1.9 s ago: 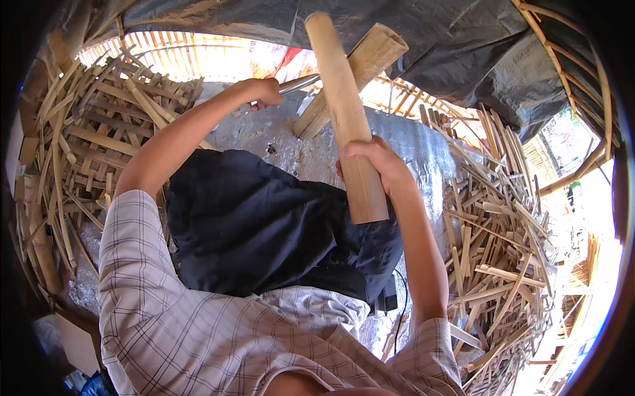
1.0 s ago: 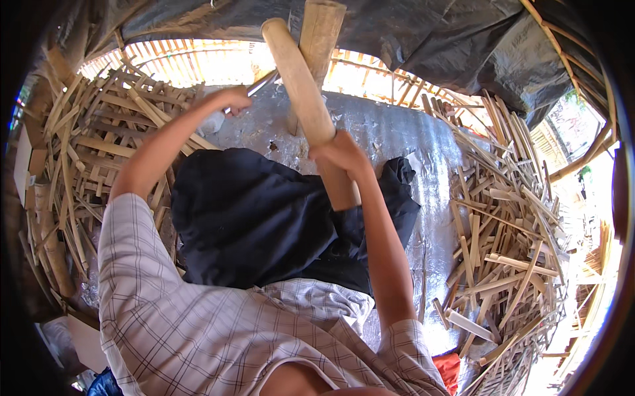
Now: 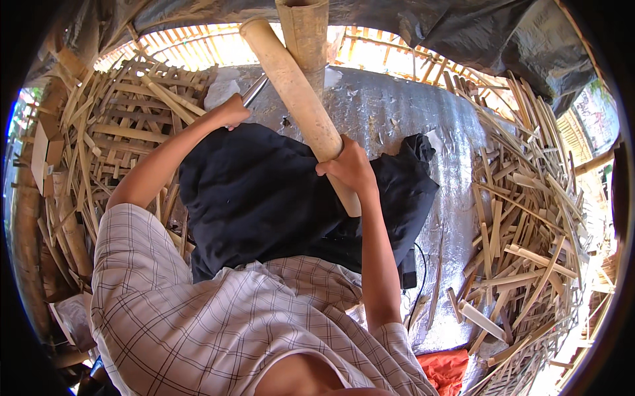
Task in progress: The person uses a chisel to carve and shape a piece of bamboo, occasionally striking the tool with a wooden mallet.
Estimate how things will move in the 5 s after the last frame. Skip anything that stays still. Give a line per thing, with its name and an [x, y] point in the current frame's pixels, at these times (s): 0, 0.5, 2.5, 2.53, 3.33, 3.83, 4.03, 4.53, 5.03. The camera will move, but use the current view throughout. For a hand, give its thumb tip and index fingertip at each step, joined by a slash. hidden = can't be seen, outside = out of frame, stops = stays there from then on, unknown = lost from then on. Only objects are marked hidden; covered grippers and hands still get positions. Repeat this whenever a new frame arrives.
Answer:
metal chisel blade: [254, 90] [261, 85] [297, 89] [297, 89] [295, 95] [294, 100] [295, 101] [297, 104] [298, 105]
smooth bamboo mallet: [306, 114] [311, 79] [383, 122] [383, 122] [384, 138] stops
thick hollow bamboo section: [308, 45] [313, 23] [296, 49] [296, 49] [295, 50] [291, 55] [292, 56] [296, 58] [287, 62]
left hand: [243, 112]/[238, 110] [261, 112]/[256, 109] [309, 103]/[304, 111] [309, 103]/[304, 111] [305, 111]/[304, 117] [305, 115]/[304, 122] [304, 117]/[304, 124] [305, 120]/[304, 127] [314, 121]/[313, 123]
right hand: [323, 170]/[334, 147] [328, 159]/[332, 125] [371, 144]/[359, 147] [371, 144]/[359, 146] [380, 139]/[367, 143] stops

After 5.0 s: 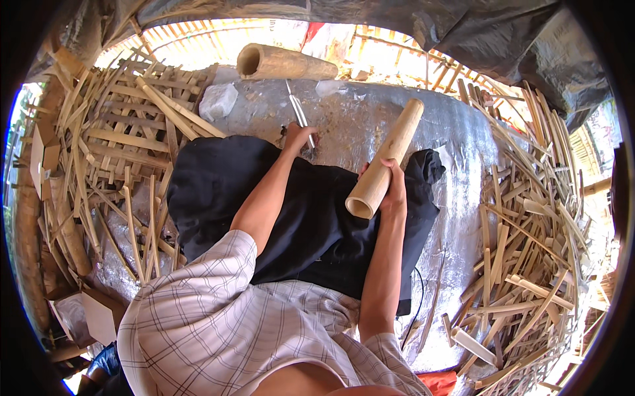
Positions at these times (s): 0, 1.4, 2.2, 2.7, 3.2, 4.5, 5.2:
metal chisel blade: [299, 112] [321, 95] [314, 88] [312, 81] stops
thick hollow bamboo section: [287, 64] [345, 59] [332, 48] [318, 50] stops
left hand: [315, 129]/[314, 132] [326, 101]/[320, 121] [321, 91]/[316, 109] [316, 85]/[315, 102] [314, 84]/[315, 101] [315, 82]/[312, 99] [318, 93]/[315, 100]

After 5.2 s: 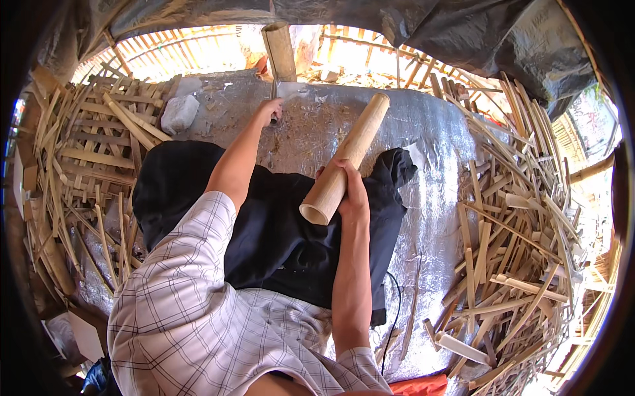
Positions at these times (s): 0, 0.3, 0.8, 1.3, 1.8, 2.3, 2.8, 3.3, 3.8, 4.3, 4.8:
metal chisel blade: [275, 89] [276, 90] [276, 76] [249, 25] [222, 78] [241, 101] [235, 108] [228, 99] [227, 104] [227, 102] [227, 109]
smooth bamboo mallet: [348, 158] [349, 158] [350, 159] [350, 158] [348, 162] [382, 146] outside [265, 99] outside [232, 119] [235, 117]
thick hollow bamboo section: [281, 53] [282, 54] [291, 47] [279, 13] [251, 56] [272, 46] [256, 66] [255, 41] [245, 70] [253, 52] [246, 87]
left hand: [283, 98]/[280, 106] [283, 98]/[280, 106] [281, 87]/[282, 92] [256, 37]/[248, 45] [232, 94]/[221, 102] [244, 111]/[243, 118] [239, 112]/[239, 119] [229, 104]/[230, 115] [231, 107]/[233, 119] [233, 108]/[232, 119] [228, 113]/[229, 126]
right hand: [339, 160]/[330, 163] [340, 160]/[330, 163] [337, 160]/[329, 162] [336, 158]/[327, 158] [340, 159]/[331, 159] [359, 170]/[361, 159] unknown

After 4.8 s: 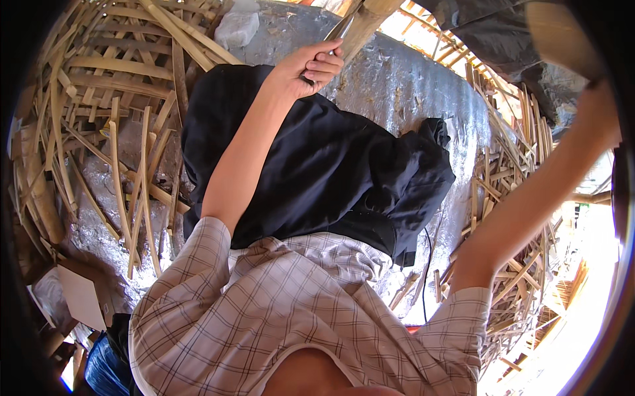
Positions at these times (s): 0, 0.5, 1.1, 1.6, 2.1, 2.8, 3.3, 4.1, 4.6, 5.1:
metal chisel blade: [335, 36] [325, 35] [333, 46] [302, 60] [305, 67] [312, 53] [323, 54] [322, 64] [315, 59] [354, 30]
smooth bamboo mallet: [387, 49] [374, 47] [523, 39] [360, 82] [361, 84] [353, 97] stops
thick hollow bamboo section: [365, 24] outside [372, 5] [394, 34] hidden hidden hidden hidden hidden hidden
split bamboo strip: hidden hidden hidden [428, 68] [428, 68] [428, 68] [436, 74] [534, 272] hidden hidden
left hand: [335, 39]/[333, 51] [332, 47]/[327, 54] [339, 54]/[332, 62] [312, 67]/[301, 70] [312, 75]/[301, 77] [319, 70]/[311, 72] [327, 74]/[318, 74] [315, 75]/[306, 76] [313, 74]/[305, 75] [347, 48]/[342, 46]

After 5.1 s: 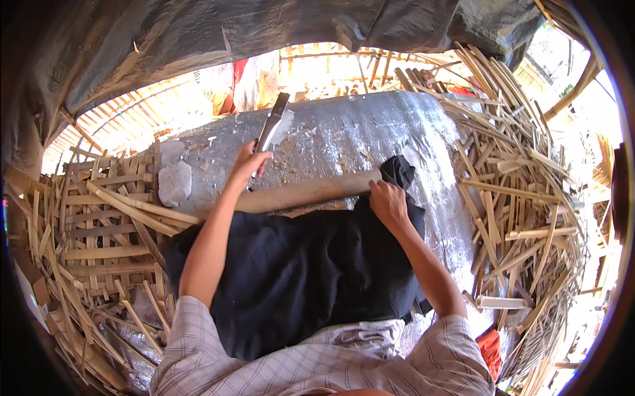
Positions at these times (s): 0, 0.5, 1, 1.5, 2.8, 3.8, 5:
metal chisel blade: [269, 132] [277, 130] [254, 137] [239, 153] [247, 146] [215, 156] [251, 88]
thick hollow bamboo section: hidden hidden [334, 106] [339, 121] [313, 108] [291, 61] [300, 103]
left hand: [273, 154]/[267, 154] [277, 154]/[274, 152] [269, 154]/[268, 156] [263, 156]/[260, 160] [266, 159]/[264, 159] [234, 170]/[231, 171] [240, 156]/[225, 147]
right hand: [376, 192]/[378, 189] [352, 124]/[353, 126] [334, 104]/[334, 104] [346, 135]/[344, 136] [317, 107]/[314, 109] [289, 90]/[296, 78] [293, 123]/[308, 112]

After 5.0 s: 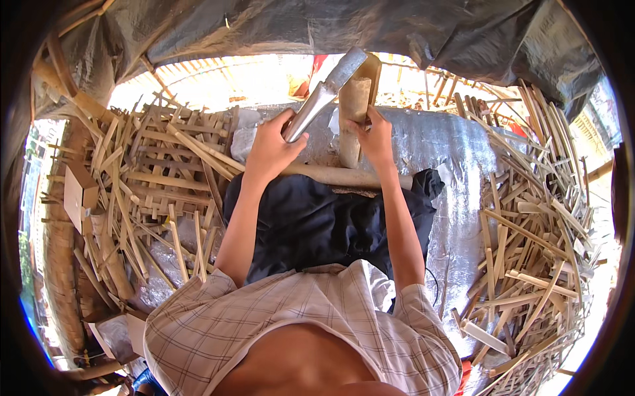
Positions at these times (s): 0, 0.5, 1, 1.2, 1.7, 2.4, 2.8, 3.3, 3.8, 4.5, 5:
metal chisel blade: [323, 94] [320, 104] [319, 99] [318, 100] [322, 105] [327, 109] [331, 111] [315, 86] [316, 83] [321, 91] [315, 90]
smooth bamboo mallet: [337, 176] [337, 176] [337, 176] [337, 176] [337, 176] [337, 176] [337, 176] [337, 176] [337, 176] [337, 176] [522, 125]
thick hollow bamboo section: [357, 109] [355, 105] [357, 105] [357, 105] [357, 106] [355, 106] [362, 103] [352, 90] [349, 91] [341, 96] [333, 101]
left hand: [307, 136]/[298, 127] [307, 130]/[310, 142] [302, 115]/[303, 134] [302, 117]/[304, 136] [307, 119]/[311, 140] [311, 119]/[317, 141] [318, 121]/[323, 144] [304, 99]/[309, 120] [307, 92]/[314, 110] [318, 97]/[322, 117] [314, 92]/[318, 111]
right hand: [349, 122]/[362, 117] [348, 122]/[363, 118] [350, 122]/[364, 120] [349, 121]/[364, 120] [349, 121]/[364, 119] [367, 154]/[379, 142] [361, 99]/[361, 108] [355, 78]/[353, 84] [348, 76]/[353, 74] [390, 183]/[385, 169] [581, 143]/[583, 127]

